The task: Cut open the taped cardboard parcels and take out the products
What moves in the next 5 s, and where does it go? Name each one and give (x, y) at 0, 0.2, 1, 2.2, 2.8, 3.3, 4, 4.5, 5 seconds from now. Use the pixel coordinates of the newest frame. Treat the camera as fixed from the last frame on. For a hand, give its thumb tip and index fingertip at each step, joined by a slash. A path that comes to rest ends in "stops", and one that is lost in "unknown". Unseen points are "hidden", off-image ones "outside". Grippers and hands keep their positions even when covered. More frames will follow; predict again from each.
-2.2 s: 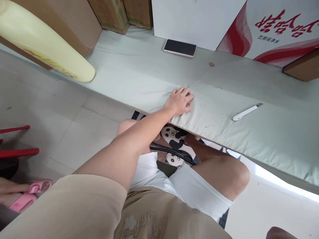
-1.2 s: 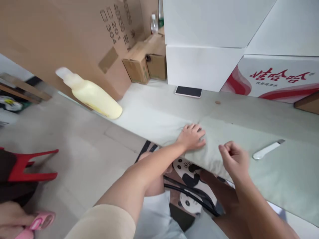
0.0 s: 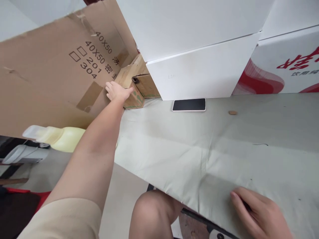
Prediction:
taped cardboard parcel with green print: (129, 86) (129, 90) (125, 113) (298, 207) hidden outside (318, 191) outside outside
right hand: (230, 194)/(240, 212) (232, 194)/(243, 213) outside outside/(313, 196) outside unknown

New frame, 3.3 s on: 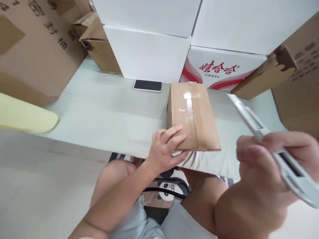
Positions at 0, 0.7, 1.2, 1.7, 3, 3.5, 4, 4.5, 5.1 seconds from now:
taped cardboard parcel with green print: (192, 116) (188, 114) (191, 115) (191, 115) (186, 116) (187, 116) (186, 116) (185, 117) (191, 117)
white utility knife: (273, 147) (214, 147) (241, 194) (245, 127) (202, 115) (205, 116) (199, 116) (199, 115) (249, 125)
right hand: (245, 141)/(252, 150) (203, 140)/(199, 135) (223, 169)/(211, 168) (231, 121)/(225, 105) (199, 119)/(194, 107) (201, 118)/(196, 105) (195, 119)/(191, 105) (196, 116)/(188, 103) (233, 129)/(236, 109)

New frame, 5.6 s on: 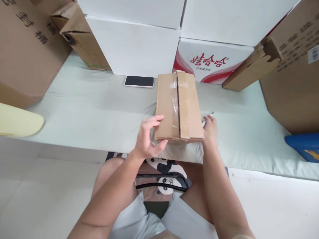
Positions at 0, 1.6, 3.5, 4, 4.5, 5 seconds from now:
taped cardboard parcel with green print: (178, 108) (158, 120) (189, 143) (221, 153) (215, 142) (221, 141)
pale blue and white product box: hidden (164, 125) (174, 143) (179, 146) (187, 132) (184, 132)
right hand: (197, 120)/(201, 118) (225, 137)/(203, 131) (226, 174)/(210, 162) (217, 172)/(206, 161) (203, 168)/(202, 152) (214, 163)/(204, 154)

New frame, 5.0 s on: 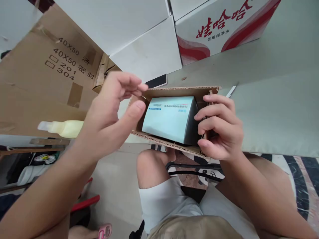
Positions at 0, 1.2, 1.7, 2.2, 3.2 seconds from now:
taped cardboard parcel with green print: (174, 121) (201, 122) (164, 93) (142, 100) (142, 100)
pale blue and white product box: (169, 119) hidden hidden (150, 231) (273, 38)
right hand: (195, 142)/(198, 136) (176, 150)/(184, 125) (182, 114)/(192, 90) (183, 186)/(175, 165) outside/(286, 60)

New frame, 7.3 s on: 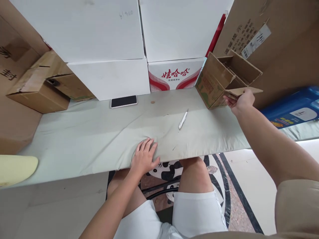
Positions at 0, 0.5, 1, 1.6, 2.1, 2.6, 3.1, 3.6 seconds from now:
taped cardboard parcel with green print: (225, 80) (219, 70) (199, 85) stops
taped cardboard parcel with torn corner: (72, 82) (72, 82) (72, 82) (72, 82) (67, 85) (63, 113) (135, 123) (130, 132)
left hand: (157, 156)/(157, 144) (157, 157)/(156, 144) (161, 160)/(158, 146) (89, 110)/(97, 113) (66, 97)/(58, 92) (65, 129)/(58, 140) (94, 139)/(97, 153) (72, 143)/(81, 158)
right hand: (242, 92)/(235, 91) (233, 73)/(223, 77) (166, 121)/(164, 115) (151, 144)/(151, 139) (151, 145)/(151, 141) (150, 143)/(151, 140) (151, 141)/(152, 139) (154, 142)/(158, 144)

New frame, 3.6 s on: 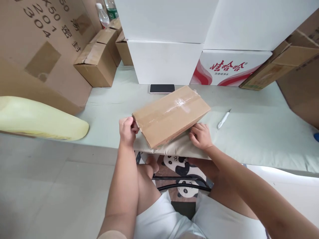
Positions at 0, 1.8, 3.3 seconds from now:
white utility knife: (224, 119) hidden (255, 131)
taped cardboard parcel with torn corner: (171, 116) (184, 132) (183, 130)
left hand: (131, 114)/(131, 129) (155, 124)/(157, 119) (157, 122)/(157, 119)

